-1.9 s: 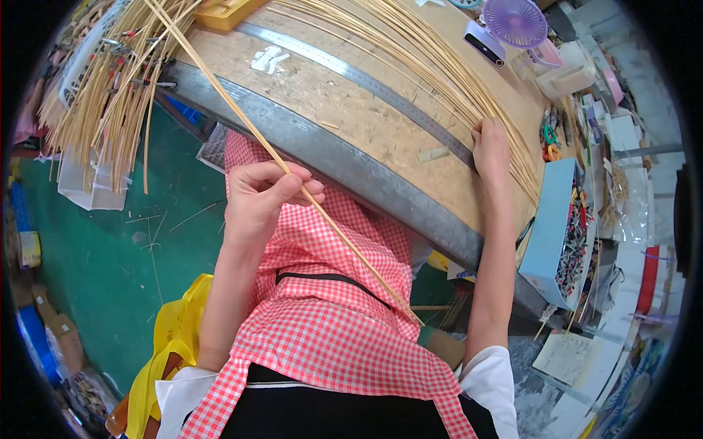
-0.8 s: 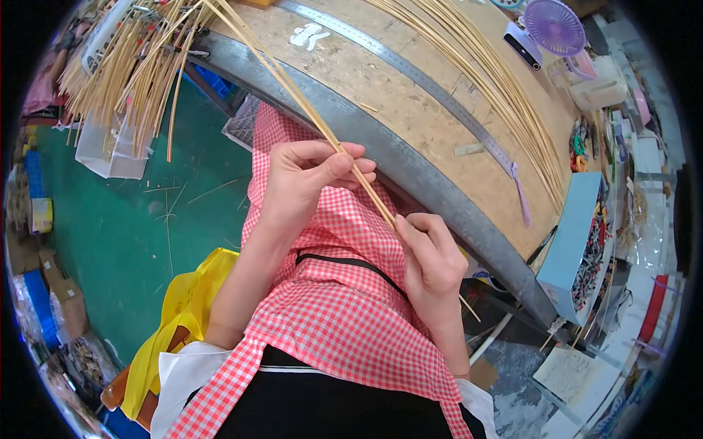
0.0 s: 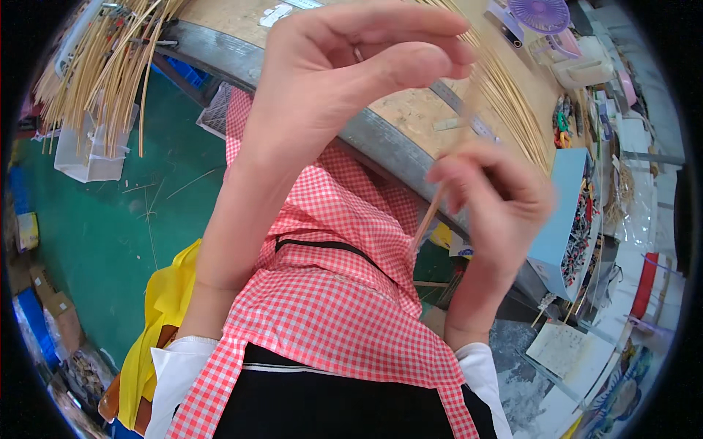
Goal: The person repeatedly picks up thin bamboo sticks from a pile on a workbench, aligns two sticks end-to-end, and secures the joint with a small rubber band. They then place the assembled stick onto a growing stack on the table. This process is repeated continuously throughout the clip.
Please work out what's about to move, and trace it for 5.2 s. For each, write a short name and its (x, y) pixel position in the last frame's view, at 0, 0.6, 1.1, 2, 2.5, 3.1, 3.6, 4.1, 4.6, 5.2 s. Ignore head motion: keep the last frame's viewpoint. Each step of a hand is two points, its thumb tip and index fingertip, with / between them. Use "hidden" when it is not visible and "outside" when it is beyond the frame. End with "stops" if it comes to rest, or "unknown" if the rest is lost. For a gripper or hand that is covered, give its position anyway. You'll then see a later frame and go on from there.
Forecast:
bunch of thin bamboo sticks: (467, 110) (624, 147) (602, 143) (523, 118) (512, 101) (508, 92) (498, 84) (512, 110) (515, 143) (516, 151)
small dark metal clip: hidden hidden hidden hidden hidden hidden (536, 189) (433, 165) (429, 180) (422, 184)
left hand: (440, 61)/(452, 41) (502, 153)/(506, 143) (465, 166)/(476, 157) (376, 162)/(379, 163) (363, 166)/(369, 170) (361, 161)/(367, 168) (355, 156)/(360, 164) (367, 170)/(369, 174) (374, 179)/(377, 178) (377, 184)/(380, 179)
right hand: (449, 160)/(449, 157) (613, 143)/(606, 123) (566, 142)/(570, 135) (595, 211)/(586, 204) (563, 242)/(567, 242) (566, 243)/(569, 244) (528, 202)/(533, 197) (443, 177)/(449, 161) (428, 193)/(425, 176) (420, 191)/(418, 180)

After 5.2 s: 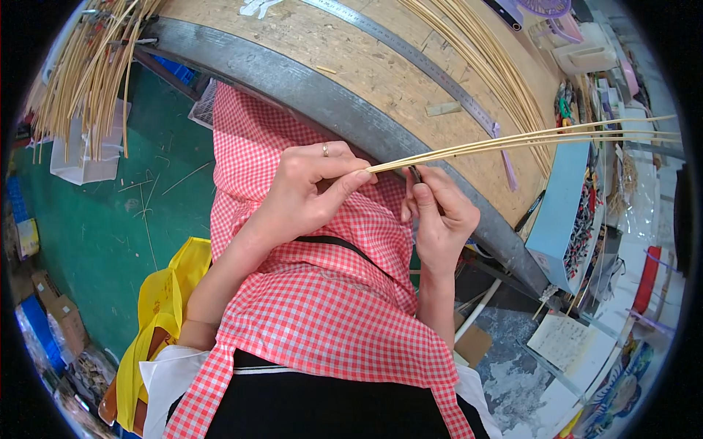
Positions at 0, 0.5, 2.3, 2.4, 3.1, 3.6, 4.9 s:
bunch of thin bamboo sticks: (518, 139) (518, 149) (427, 198) (427, 197) (475, 178) (442, 145) (422, 145)
left hand: (365, 177)/(369, 170) (366, 180)/(369, 172) (352, 210)/(363, 192) (352, 210)/(363, 192) (341, 181)/(347, 182) (333, 160)/(340, 161) (352, 163)/(357, 159)
right hand: (413, 182)/(411, 170) (413, 185)/(411, 173) (450, 195)/(447, 185) (448, 193)/(445, 184) (563, 203)/(560, 194) (558, 228)/(562, 223) (410, 180)/(403, 163)

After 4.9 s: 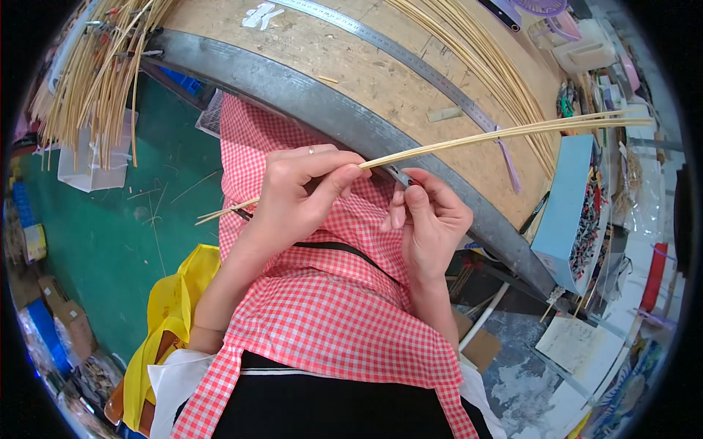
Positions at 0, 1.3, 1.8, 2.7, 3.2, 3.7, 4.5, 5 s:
bunch of thin bamboo sticks: (423, 150) (442, 186) (431, 204) (385, 128) (395, 150) (404, 159) (380, 171) (377, 187)
small dark metal clip: hidden (233, 229) (216, 214) hidden hidden hidden hidden hidden
small silver metal clip: hidden hidden hidden hidden hidden (539, 198) (464, 181) (397, 200)
left hand: (355, 170)/(360, 166) (405, 197)/(422, 175) (398, 213)/(407, 198) (320, 176)/(310, 177) (332, 181)/(324, 182) (331, 176)/(334, 177) (345, 179)/(347, 174) (365, 190)/(366, 186)
right hand: (412, 185)/(405, 169) (390, 190)/(388, 187) (514, 208)/(511, 195) (593, 233)/(597, 232) (575, 234)/(576, 236) (545, 196)/(553, 194) (465, 190)/(470, 173) (398, 211)/(397, 193)

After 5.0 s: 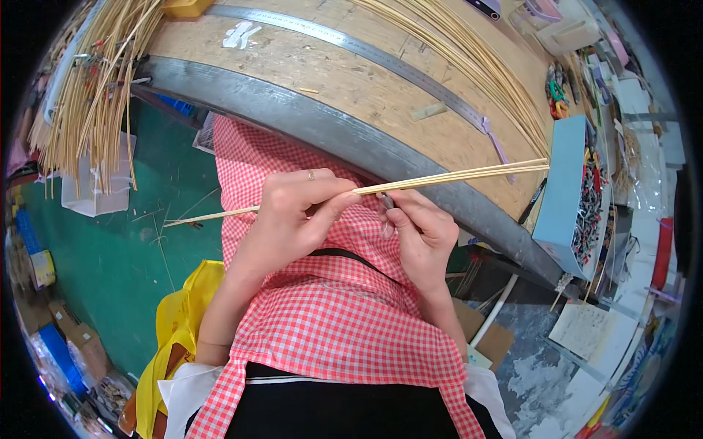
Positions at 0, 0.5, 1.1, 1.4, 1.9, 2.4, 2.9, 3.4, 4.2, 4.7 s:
bunch of thin bamboo sticks: (362, 191) (357, 194) (389, 204) (403, 196) (127, 7) hidden hidden hidden hidden hidden
bunch of thin bamboo sticks: hidden hidden hidden hidden hidden hidden hidden hidden (469, 23) (466, 59)
small dark metal clip: hidden (193, 224) (259, 201) (291, 191) hidden hidden hidden hidden hidden hidden
small red-tipped metal clip: hidden hidden (408, 218) (522, 258) hidden hidden hidden hidden hidden hidden
small silver metal clip: (386, 202) (388, 198) (545, 237) (590, 272) hidden hidden hidden hidden hidden hidden
left hand: (351, 195)/(352, 191) (355, 197)/(358, 192) (289, 160)/(299, 145) (247, 160)/(249, 152) (63, 99)/(63, 89) (67, 90)/(65, 71) (254, 141)/(266, 121) (306, 166)/(321, 149) (309, 173)/(326, 157) (334, 178)/(348, 155)
right hand: (388, 212)/(385, 194) (388, 212)/(391, 195) (572, 214)/(562, 220) (607, 269)/(600, 265) (588, 251)/(587, 235) (543, 158)/(537, 150) (507, 81)/(507, 80) (516, 117)/(519, 116) (569, 142)/(571, 140) (553, 230)/(553, 226)

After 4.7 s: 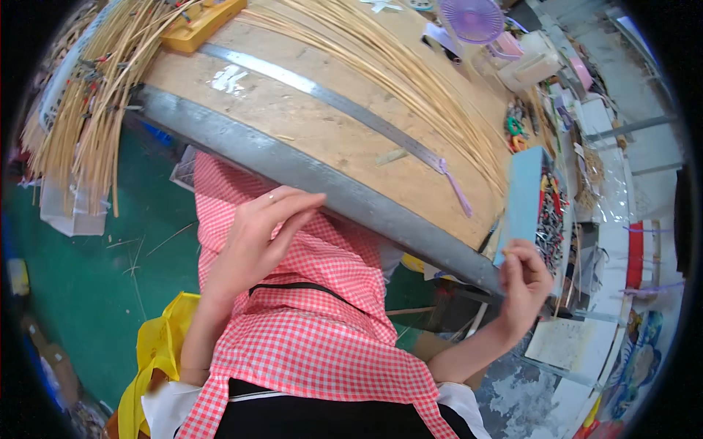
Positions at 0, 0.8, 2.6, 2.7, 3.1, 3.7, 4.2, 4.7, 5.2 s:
bunch of thin bamboo sticks: (428, 110) (243, 174) (268, 193) (271, 194) (276, 194) (257, 179) (263, 180) (463, 137) (539, 175)
left hand: (308, 218)/(321, 198) (223, 166)/(235, 159) (275, 198)/(282, 195) (277, 200)/(285, 197) (281, 200)/(288, 197) (259, 184)/(268, 177) (267, 186)/(273, 179) (373, 220)/(382, 194) (411, 199)/(423, 186)
right hand: (510, 257)/(510, 254) (384, 265)/(383, 262) (473, 152)/(474, 152) (478, 159)/(478, 158) (474, 205)/(473, 205) (357, 268)/(356, 261) (337, 279)/(342, 269) (422, 189)/(421, 186) (463, 177)/(469, 166)

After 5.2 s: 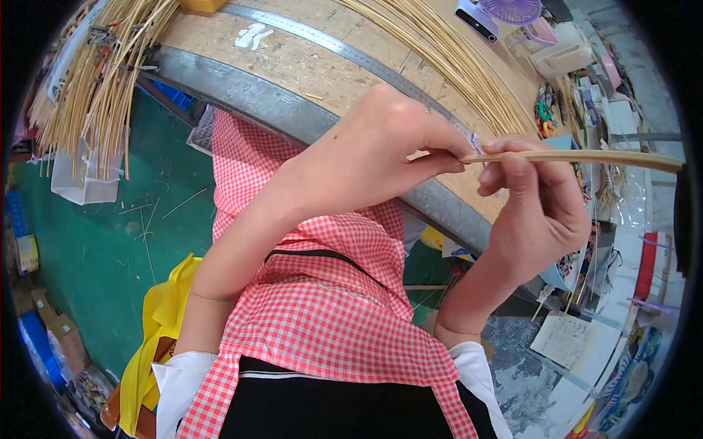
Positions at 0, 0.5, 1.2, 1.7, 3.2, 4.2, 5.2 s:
bunch of thin bamboo sticks: (582, 156) (570, 129) (501, 87) (473, 83) (477, 91) (497, 128) (487, 177)
small dark metal clip: hidden hidden hidden hidden (434, 173) (396, 185) (391, 205)
left hand: (448, 165)/(463, 153) (433, 156)/(442, 143) (353, 165)/(361, 169) (343, 173)/(349, 176) (341, 173)/(347, 175) (357, 192)/(364, 189) (363, 206)/(373, 195)
right hand: (509, 147)/(516, 136) (483, 133)/(487, 140) (562, 223)/(564, 220) (560, 224)/(562, 220) (437, 179)/(440, 167) (399, 189)/(388, 176) (389, 208)/(386, 196)

